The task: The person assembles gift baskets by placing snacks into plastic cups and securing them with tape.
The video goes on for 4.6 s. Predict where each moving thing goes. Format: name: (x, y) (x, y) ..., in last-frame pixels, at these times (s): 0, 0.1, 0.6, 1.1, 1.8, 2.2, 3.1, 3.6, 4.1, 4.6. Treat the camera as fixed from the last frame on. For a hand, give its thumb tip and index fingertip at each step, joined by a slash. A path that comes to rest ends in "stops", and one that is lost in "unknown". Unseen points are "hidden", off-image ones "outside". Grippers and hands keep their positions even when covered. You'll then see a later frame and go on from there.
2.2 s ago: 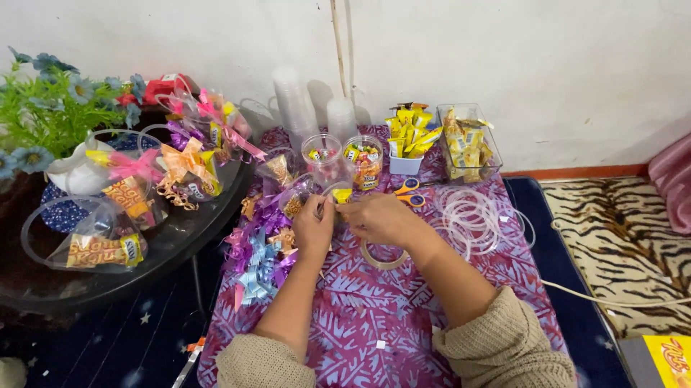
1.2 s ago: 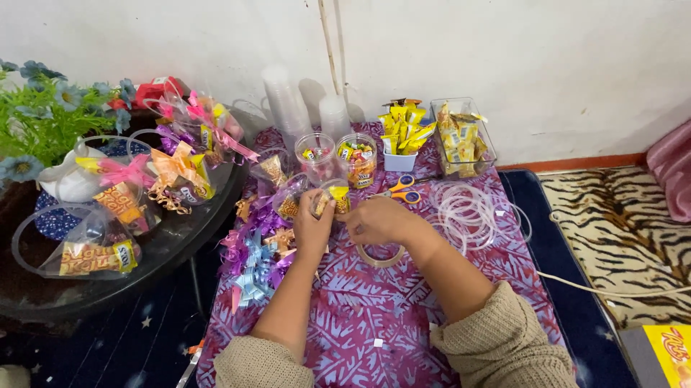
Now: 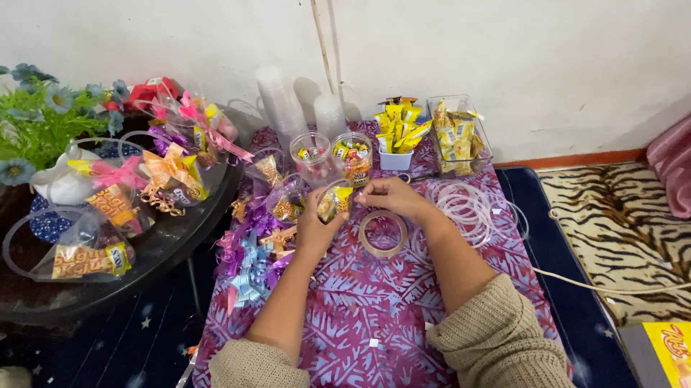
roll of clear tape: (382, 233) (383, 233) (385, 231) (386, 227) (364, 216) (368, 222) (377, 227) (380, 234) stops
left hand: (346, 211)/(325, 189) (345, 211)/(323, 193) (345, 209)/(323, 189) (344, 211)/(329, 186) (354, 223)/(355, 201) (356, 225)/(359, 204) (364, 232)/(365, 207) (365, 238)/(362, 226) (367, 241)/(370, 214) (384, 257)/(373, 241)
right hand: (358, 201)/(357, 199) (357, 204)/(356, 201) (362, 194)/(362, 192) (367, 187)/(367, 187) (369, 178)/(368, 177) (381, 167)/(380, 169) (404, 153)/(406, 155) (398, 163)/(399, 164) (398, 159)/(402, 158) (397, 160)/(400, 158)

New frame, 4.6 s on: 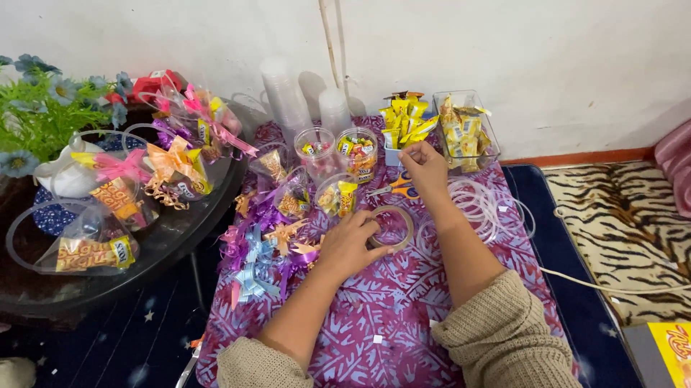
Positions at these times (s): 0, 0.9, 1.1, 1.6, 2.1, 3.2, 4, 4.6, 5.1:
left hand: (389, 252)/(378, 236) (388, 251)/(379, 237) (387, 251)/(379, 237) (385, 250)/(377, 237) (384, 249)/(374, 239) (384, 248)/(374, 237) (385, 244)/(383, 232) (385, 241)/(385, 229) (370, 221)/(356, 234)
right hand: (402, 155)/(405, 152) (404, 152)/(409, 152) (401, 155)/(403, 151) (402, 150)/(402, 145) (411, 156)/(410, 151) (412, 162)/(409, 157) (405, 146)/(408, 148) (390, 151)/(395, 144) (339, 205)/(337, 157)

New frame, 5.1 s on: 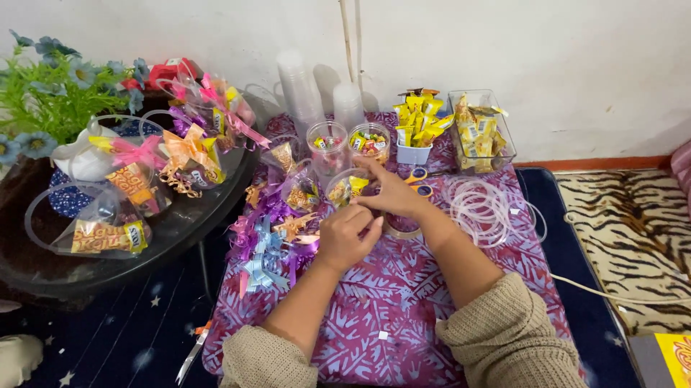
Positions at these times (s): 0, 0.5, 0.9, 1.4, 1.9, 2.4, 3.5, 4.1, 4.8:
clear gift cup with handle and yellow snack packets: (349, 190) (355, 180) (352, 182) (358, 170) (234, 186) (160, 191) stops
clear gift cup with handle and orange snack packet: (302, 192) (302, 192) (302, 192) (302, 192) (302, 192) (302, 192) (293, 193) (286, 197) (218, 132)
left hand: (382, 219)/(367, 231) (359, 200)/(352, 204) (370, 205)/(324, 172) (363, 204)/(315, 173) (384, 217)/(378, 189) (383, 218)/(383, 197) (380, 224)/(381, 216) (386, 223)/(387, 216) (385, 219)/(388, 213)
right hand: (351, 201)/(351, 154) (361, 192)/(363, 148) (358, 189)/(362, 142) (360, 184)/(362, 154) (239, 207)/(245, 171) (175, 220)/(183, 175) (287, 183)/(278, 172) (289, 204)/(276, 182) (225, 145)/(237, 106)

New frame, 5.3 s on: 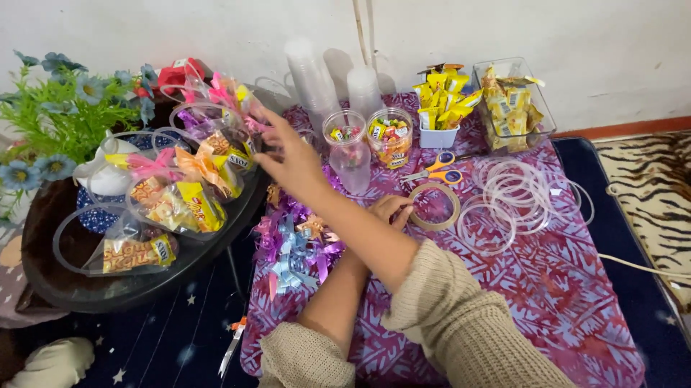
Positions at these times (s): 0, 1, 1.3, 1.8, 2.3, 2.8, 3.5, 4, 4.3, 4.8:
clear plastic cup: (351, 164) (351, 164) (351, 164) (357, 158) (360, 172) (367, 172) (366, 169) (356, 176) (356, 177) (366, 176)
clear plastic cup: (353, 176) (353, 176) (353, 176) (353, 167) (357, 181) (362, 182) (355, 178) (343, 182) stops
left hand: (410, 207)/(414, 201) (375, 193)/(374, 188) (335, 180)/(348, 197) (358, 184)/(328, 164) (375, 188)/(345, 156) (381, 192)/(353, 161) (375, 191)/(343, 166) (330, 182)/(334, 169) (321, 182)/(334, 166) (324, 178)/(332, 168)
right hand: (254, 158)/(260, 107) (340, 173)/(337, 170) (373, 161)/(369, 144) (366, 175)/(369, 170) (367, 179)/(362, 174) (377, 170)/(373, 178) (386, 144)/(375, 157) (372, 161)/(363, 167) (370, 172)/(363, 172) (373, 158)/(370, 166)

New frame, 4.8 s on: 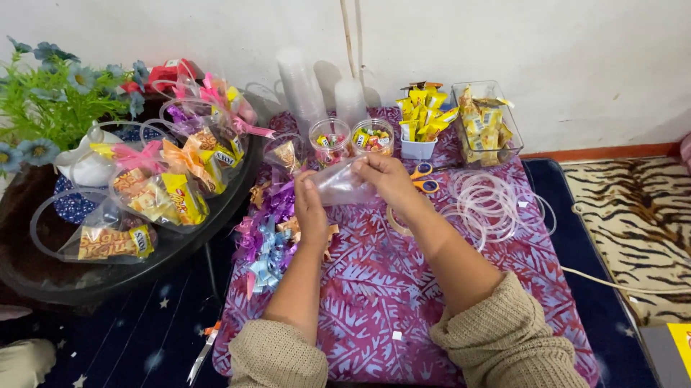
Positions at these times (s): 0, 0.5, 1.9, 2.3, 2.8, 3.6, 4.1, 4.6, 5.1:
clear plastic cup: (348, 181) (353, 201) (351, 216) (351, 216) (351, 216) (351, 216) (379, 242) (365, 203) (368, 207)
clear plastic cup: (327, 186) (306, 183) (318, 179) (340, 167) (342, 171) (347, 179) stops
peach ribbon bow: (294, 228) (325, 238) (327, 242) (325, 240) (322, 233) (320, 235) (295, 223) stops
left hand: (308, 181)/(317, 173) (267, 179)/(301, 167) (271, 182)/(311, 175) (268, 185)/(304, 172) (253, 190)/(290, 171) (290, 181)/(316, 170) (300, 182)/(320, 176) (339, 237)/(337, 176) (381, 221)/(364, 186)
right hand: (356, 165)/(353, 172) (353, 203)/(353, 200) (341, 188)/(331, 187) (357, 172)/(355, 171) (326, 200)/(329, 193) (324, 255)/(324, 245) (359, 249)/(348, 223) (357, 184)/(354, 176) (360, 176)/(365, 186)

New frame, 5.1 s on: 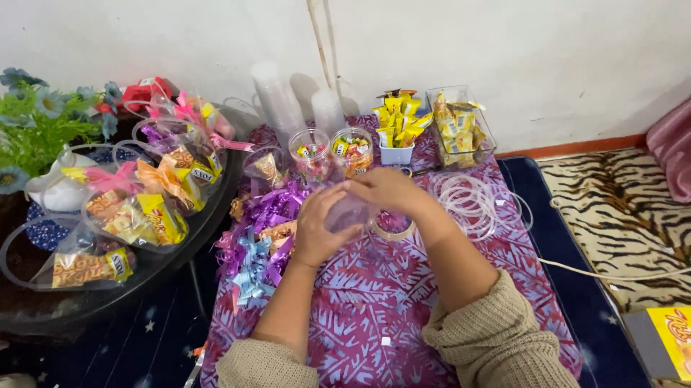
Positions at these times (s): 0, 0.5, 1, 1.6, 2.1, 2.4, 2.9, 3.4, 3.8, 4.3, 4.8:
yellow snack stick packet: hidden (413, 125) (411, 126) (350, 174) (336, 186) (341, 191) (345, 215) (351, 213) (352, 213) (352, 212) (351, 206)
left hand: (365, 227)/(345, 193) (368, 237)/(350, 199) (366, 241)/(348, 186) (343, 222)/(344, 197) (337, 207)/(334, 192) (349, 219)/(339, 193) (358, 232)/(336, 182) (358, 228)/(335, 178) (362, 231)/(348, 191) stops
right hand: (341, 184)/(347, 193) (413, 135)/(419, 121) (408, 134)/(410, 122) (347, 171)/(347, 147) (334, 176)/(334, 160) (335, 181)/(332, 167) (337, 212)/(341, 207) (352, 197)/(359, 198) (350, 199)/(359, 193) (344, 203)/(354, 197) (341, 202)/(361, 201)

